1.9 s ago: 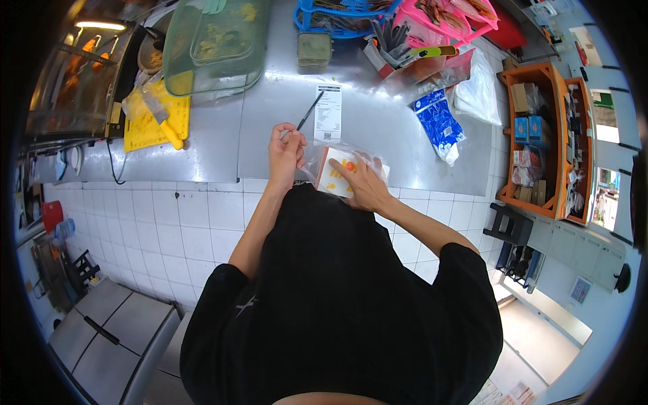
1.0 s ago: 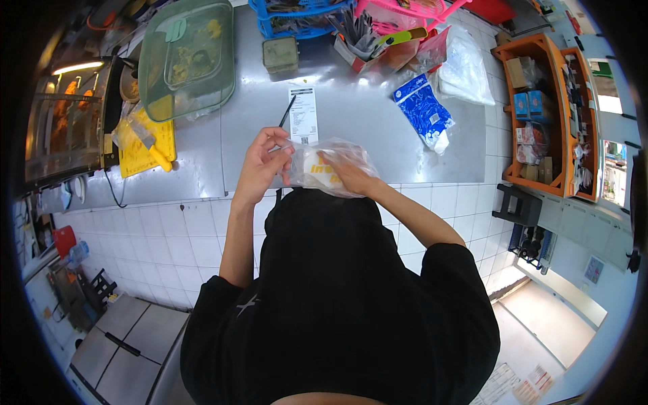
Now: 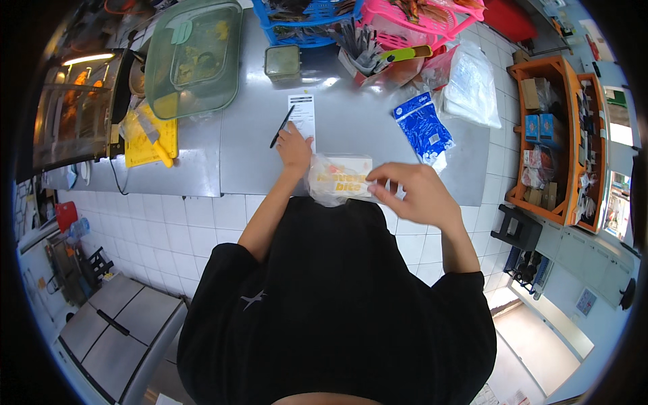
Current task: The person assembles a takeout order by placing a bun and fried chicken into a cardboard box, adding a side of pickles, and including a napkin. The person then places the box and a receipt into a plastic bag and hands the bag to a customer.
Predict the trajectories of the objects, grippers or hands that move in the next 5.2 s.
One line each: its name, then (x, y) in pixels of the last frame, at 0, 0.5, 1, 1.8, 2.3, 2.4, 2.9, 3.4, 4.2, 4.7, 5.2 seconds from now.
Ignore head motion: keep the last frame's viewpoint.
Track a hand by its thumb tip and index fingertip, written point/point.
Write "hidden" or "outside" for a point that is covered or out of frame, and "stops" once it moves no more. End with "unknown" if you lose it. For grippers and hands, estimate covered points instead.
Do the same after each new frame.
black pen: (281, 127) (281, 127) (281, 127) (281, 127) (277, 120) (271, 119) (342, 126) (309, 88) (319, 110) stops
white paper receipt: (303, 116) (307, 116) (435, 135) (322, 148) (339, 144) stops
cardboard takeout box: (341, 177) (341, 177) (341, 177) (331, 151) (336, 145) stops
clear plastic carrier bag: (337, 179) (349, 178) (358, 177) (333, 148) (331, 148) (334, 150) (338, 144) (341, 144) (332, 147) stops
left hand: (309, 139)/(290, 128) (309, 139)/(300, 110) (327, 173)/(317, 135) (294, 133)/(296, 116) (273, 132)/(271, 123) (270, 129)/(267, 121) (344, 154)/(333, 142) (295, 95)/(291, 95) (432, 174)/(433, 169) (420, 167)/(433, 156) (425, 166)/(438, 150)
right hand: (377, 187)/(376, 182) (388, 157)/(382, 155) (396, 159)/(392, 147) (338, 151)/(337, 135) (349, 174)/(345, 158) (361, 167)/(362, 149) (387, 164)/(380, 175) (400, 155)/(389, 155) (435, 168)/(434, 167) (441, 174)/(441, 177) (441, 176)/(444, 177)

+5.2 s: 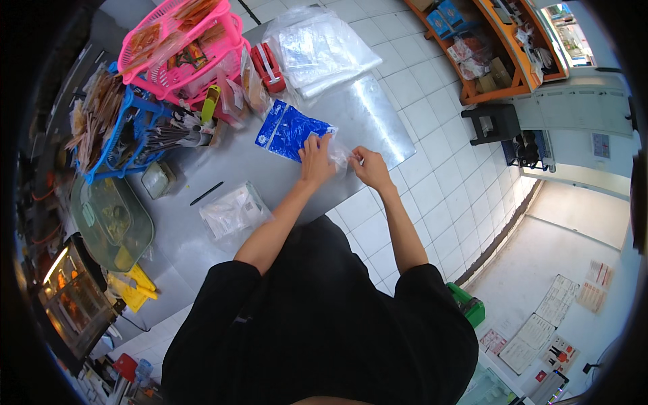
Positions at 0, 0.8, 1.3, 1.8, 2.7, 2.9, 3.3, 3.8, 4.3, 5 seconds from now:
white paper receipt: (232, 212) (232, 212) (232, 212) (232, 212) (232, 212) (232, 212) (232, 212) (220, 241) (133, 343) (143, 324)
cardboard takeout box: (234, 210) (234, 210) (234, 210) (234, 210) (234, 210) (234, 210) (234, 210) (227, 229) (145, 325) (156, 302)
clear plastic carrier bag: (235, 214) (235, 214) (235, 214) (235, 214) (235, 214) (235, 214) (238, 204) (221, 232) (145, 330) (152, 309)
clear disposable glove: (340, 157) (395, 168) (230, 245) (225, 219) (230, 212) (233, 205) (223, 215) hidden hidden hidden
left hand: (329, 160)/(330, 137) (337, 186)/(330, 172) (202, 228)/(199, 224) (194, 249)/(190, 236) (259, 222)/(244, 209) (239, 231)/(209, 216) (239, 198)/(232, 193) (167, 232)/(191, 240) (141, 371)/(140, 341) (117, 333)/(120, 291)
right hand: (349, 159)/(355, 156) (444, 175)/(433, 178) (241, 263)/(245, 258) (249, 205)/(257, 196) (227, 218)/(219, 190) (221, 202)/(222, 198) (210, 228)/(213, 223) (217, 183)/(210, 204) (245, 296)/(227, 297) (239, 300)/(229, 304)

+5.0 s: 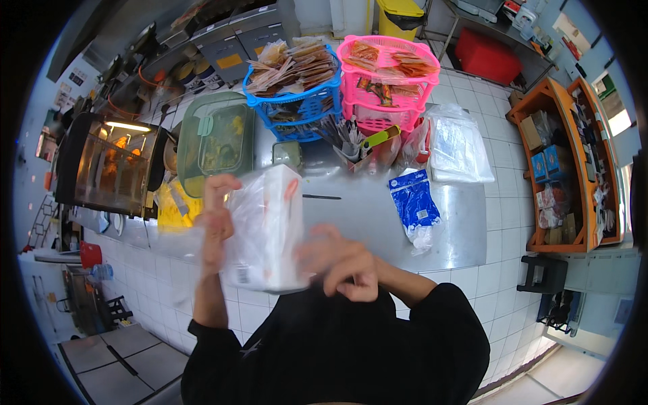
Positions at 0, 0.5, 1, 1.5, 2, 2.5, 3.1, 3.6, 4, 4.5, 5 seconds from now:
white paper receipt: (248, 231) (282, 235) (341, 245) (342, 245) (345, 235) (344, 234) (345, 233) (345, 230) (344, 231) (341, 231) (345, 235)
cardboard takeout box: (265, 229) (289, 237) (342, 248) (343, 248) (339, 245) (339, 242) stops
clear plastic carrier bag: (255, 231) (283, 237) (342, 250) (342, 249) (337, 246) (337, 241) (337, 233) (337, 232) (337, 233) (336, 233) (341, 236)
left hand: (210, 213)/(235, 192) (271, 222)/(271, 219) (319, 251)/(331, 248) (319, 249)/(330, 244) (322, 245)/(324, 241) (324, 239)/(321, 234) (321, 246)/(321, 244) (324, 244)/(323, 241) (325, 247)/(322, 245) (328, 248)/(323, 246) (333, 242)/(329, 233)
right hand: (338, 280)/(330, 276) (359, 131)/(360, 124) (350, 131)/(351, 120) (349, 196)/(351, 195) (330, 245)/(330, 244) (329, 245)/(329, 242) (327, 247)/(327, 244) (330, 245)/(328, 242) (330, 247)/(330, 243) (332, 251)/(332, 247) (333, 254)/(335, 254)

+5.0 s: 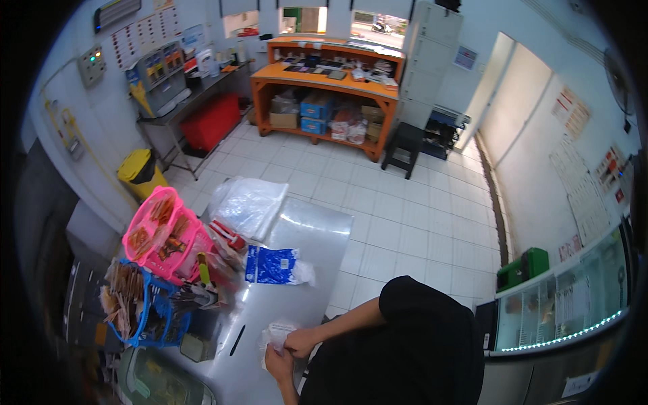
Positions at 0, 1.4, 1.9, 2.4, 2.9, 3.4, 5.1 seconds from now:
white paper receipt: (278, 335) hidden (381, 99) (372, 81) (372, 81) hidden hidden
cardboard takeout box: (280, 339) (389, 153) (380, 101) (372, 82) (372, 82) hidden hidden
clear plastic carrier bag: (276, 339) (393, 142) (382, 97) (373, 78) (373, 78) (373, 78) hidden
left hand: (282, 347)/(274, 348) (395, 136)/(394, 134) (360, 142)/(355, 143) (373, 200)/(371, 205) (355, 181)/(352, 186) (306, 148)/(306, 155) (403, 182)/(402, 184)
right hand: (294, 352)/(295, 349) (390, 153)/(388, 158) (387, 94)/(385, 97) (372, 91)/(372, 93) (335, 118)/(334, 122) (327, 71)/(329, 69) (323, 154)/(322, 157)

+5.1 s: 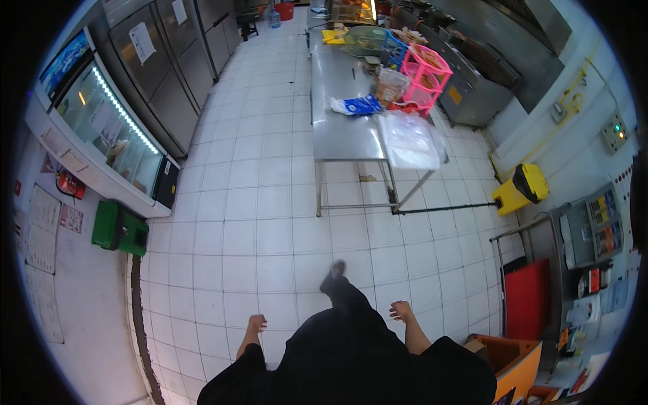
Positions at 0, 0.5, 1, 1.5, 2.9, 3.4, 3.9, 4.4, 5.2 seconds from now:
left hand: (266, 316)/(266, 318) (259, 270)/(260, 273) (240, 199)/(241, 203) (234, 108)/(235, 111) (256, 49)/(256, 52) (262, 39)/(262, 41) (271, 25)/(271, 28) (277, 22)/(276, 24) (279, 6)/(279, 8)
right hand: (391, 305)/(390, 305) (287, 193)/(295, 192) (291, 154)/(300, 156) (300, 138)/(302, 146) (294, 49)/(294, 53) (287, 29)/(290, 31) (301, 32)/(301, 35) (302, 5)/(304, 7) outside/(327, 1)

